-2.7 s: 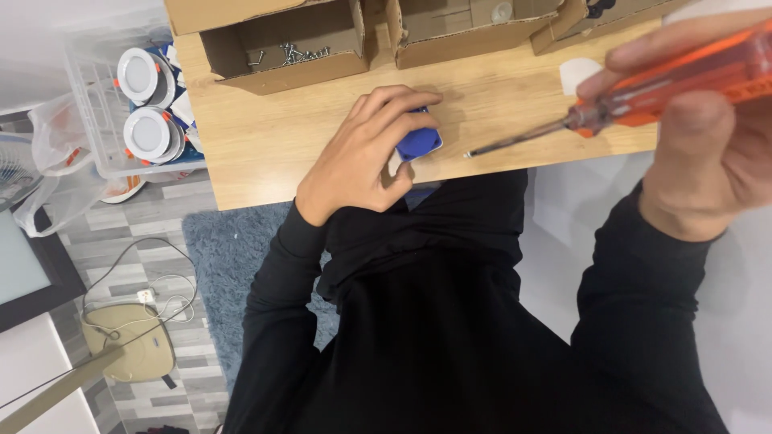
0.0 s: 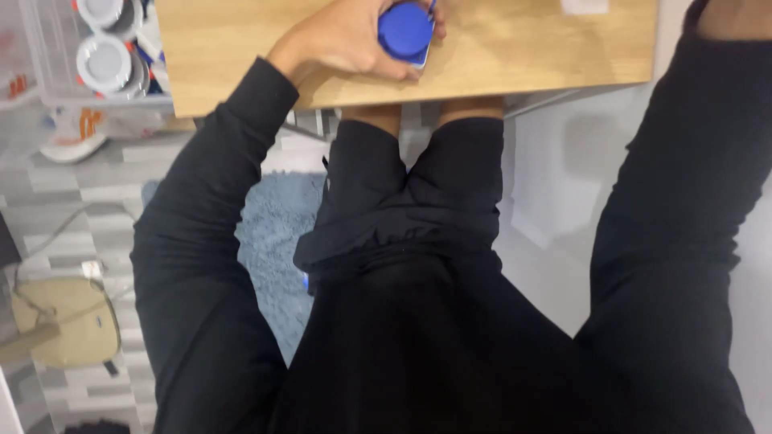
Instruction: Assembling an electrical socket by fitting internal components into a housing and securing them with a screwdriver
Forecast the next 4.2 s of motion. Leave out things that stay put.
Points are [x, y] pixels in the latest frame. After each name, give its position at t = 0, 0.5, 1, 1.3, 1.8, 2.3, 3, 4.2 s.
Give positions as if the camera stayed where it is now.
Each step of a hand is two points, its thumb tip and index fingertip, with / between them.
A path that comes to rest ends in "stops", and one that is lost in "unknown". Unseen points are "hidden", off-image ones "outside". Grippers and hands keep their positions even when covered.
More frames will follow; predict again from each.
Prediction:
blue electrical socket: [407, 33] [401, 41] [430, 32] [433, 33] [433, 39] [435, 38] [435, 37] [434, 30]
left hand: [418, 84]/[436, 26] [406, 85]/[431, 37] [436, 71]/[448, 22] [442, 67]/[457, 9] stops

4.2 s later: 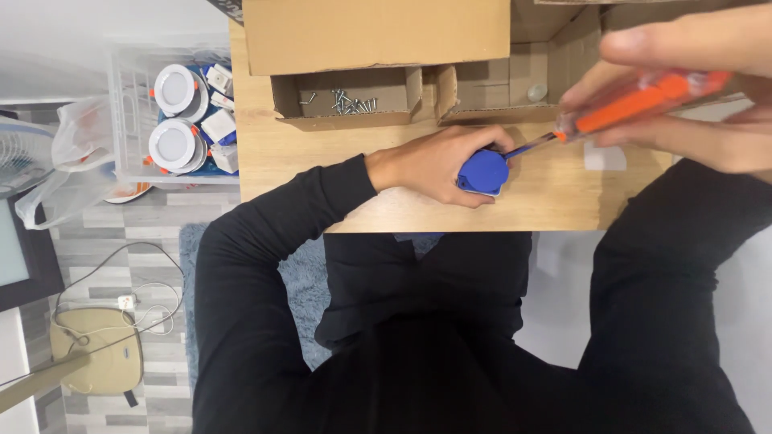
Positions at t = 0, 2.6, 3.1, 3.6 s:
orange-handled screwdriver: [615, 108] [613, 112] [515, 95] [417, 78]
left hand: [490, 205]/[508, 157] [490, 201]/[506, 152] [493, 195]/[506, 155] [499, 190]/[516, 153]
right hand: [585, 108]/[553, 52] [592, 168]/[604, 47] unknown

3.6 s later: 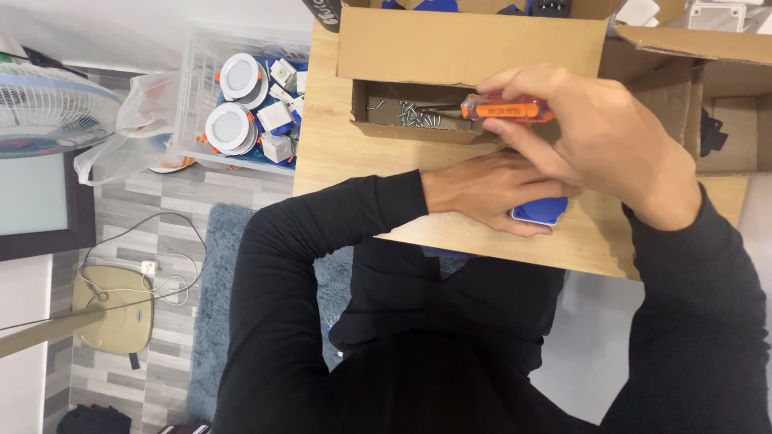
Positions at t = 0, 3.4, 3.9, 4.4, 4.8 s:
blue electrical socket: [540, 209] [563, 190] [563, 190] [532, 205] [523, 200]
orange-handled screwdriver: [497, 110] hidden hidden [733, 173] [719, 160]
left hand: [547, 227]/[572, 194] [600, 52]/[645, 53] [604, 218]/[645, 154] [482, 208]/[529, 195] [491, 218]/[513, 178]

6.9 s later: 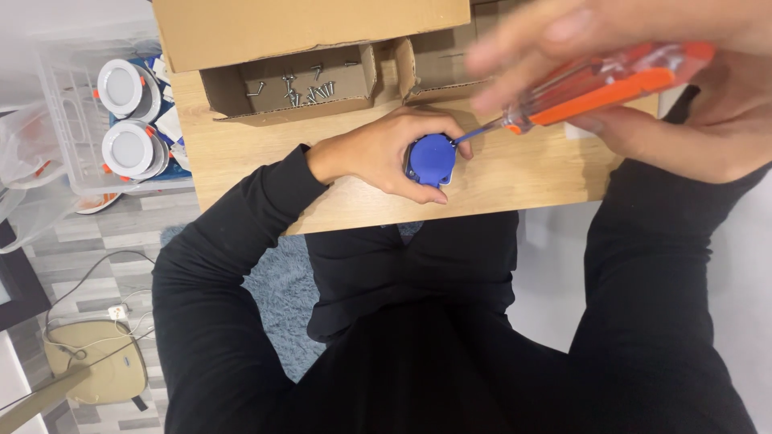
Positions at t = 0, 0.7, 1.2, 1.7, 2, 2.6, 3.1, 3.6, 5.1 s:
orange-handled screwdriver: [579, 93] [551, 79] [549, 102] [548, 87] [559, 99] [554, 89] [564, 103] [541, 96] [519, 38]
left hand: [444, 205]/[464, 156] [444, 206]/[449, 157] [445, 205]/[464, 156] [445, 206]/[458, 155] [445, 205]/[463, 158] [445, 205]/[457, 156] [445, 205]/[464, 156] [445, 206]/[459, 152] [444, 200]/[442, 152]
right hand: [571, 108]/[543, 32] [467, 167]/[555, 75] [530, 140]/[519, 42] [486, 175]/[523, 10] [565, 105]/[525, 41] [483, 155]/[525, 42] [556, 113]/[502, 76] [489, 171]/[510, 50] [491, 43]/[494, 8]

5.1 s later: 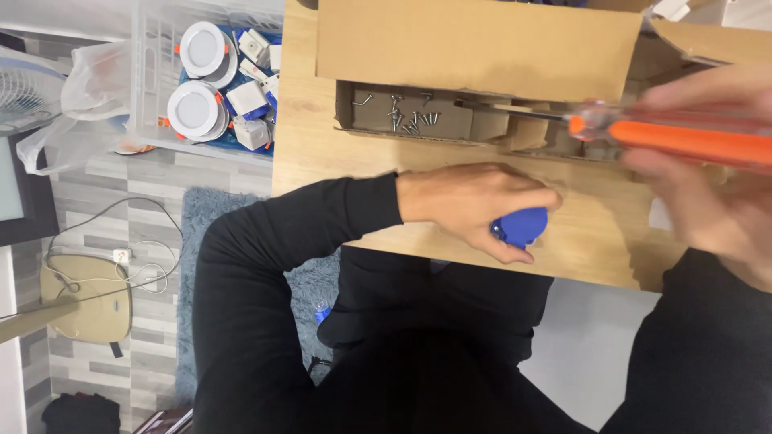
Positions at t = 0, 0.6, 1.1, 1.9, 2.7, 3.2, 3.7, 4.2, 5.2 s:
blue electrical socket: [520, 227] [524, 232] [526, 253] [527, 259] [527, 259] [527, 259] [522, 238] [520, 245] [522, 250]
orange-handled screwdriver: [651, 133] [578, 116] [719, 150] [720, 321] [715, 328] [743, 337] outside [724, 312] [714, 316]
small silver screw: hidden hidden [455, 135] [453, 271] [456, 292] [501, 309] [557, 303] [563, 324] [576, 323]
left hand: [529, 264]/[540, 217] [538, 266]/[548, 218] [549, 292]/[566, 247] [457, 280]/[445, 255] [460, 289]/[457, 288] [495, 294]/[500, 274] [511, 262]/[533, 209] [520, 269]/[533, 214] [525, 278]/[536, 222]
right hand: [621, 129]/[632, 96] [554, 125]/[590, 101] [731, 171]/[756, 108] outside [752, 350]/outside outside outside [722, 292]/outside [696, 317]/[756, 307]

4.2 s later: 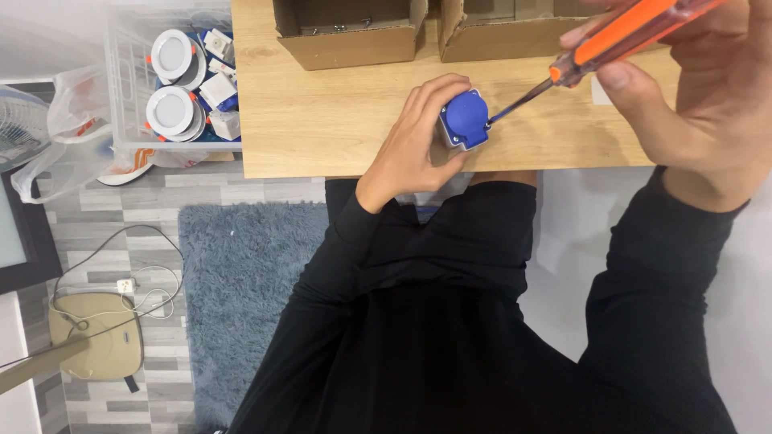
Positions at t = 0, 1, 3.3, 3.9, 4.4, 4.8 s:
orange-handled screwdriver: [603, 46] [597, 63] hidden [667, 72] [572, 125] [579, 122]
left hand: [473, 149]/[470, 86] [480, 158]/[474, 95] [481, 159]/[475, 98] [473, 156]/[474, 91] [480, 146]/[477, 92] [460, 137]/[479, 95]
right hand: [611, 51]/outside [596, 80]/[621, 23] unknown

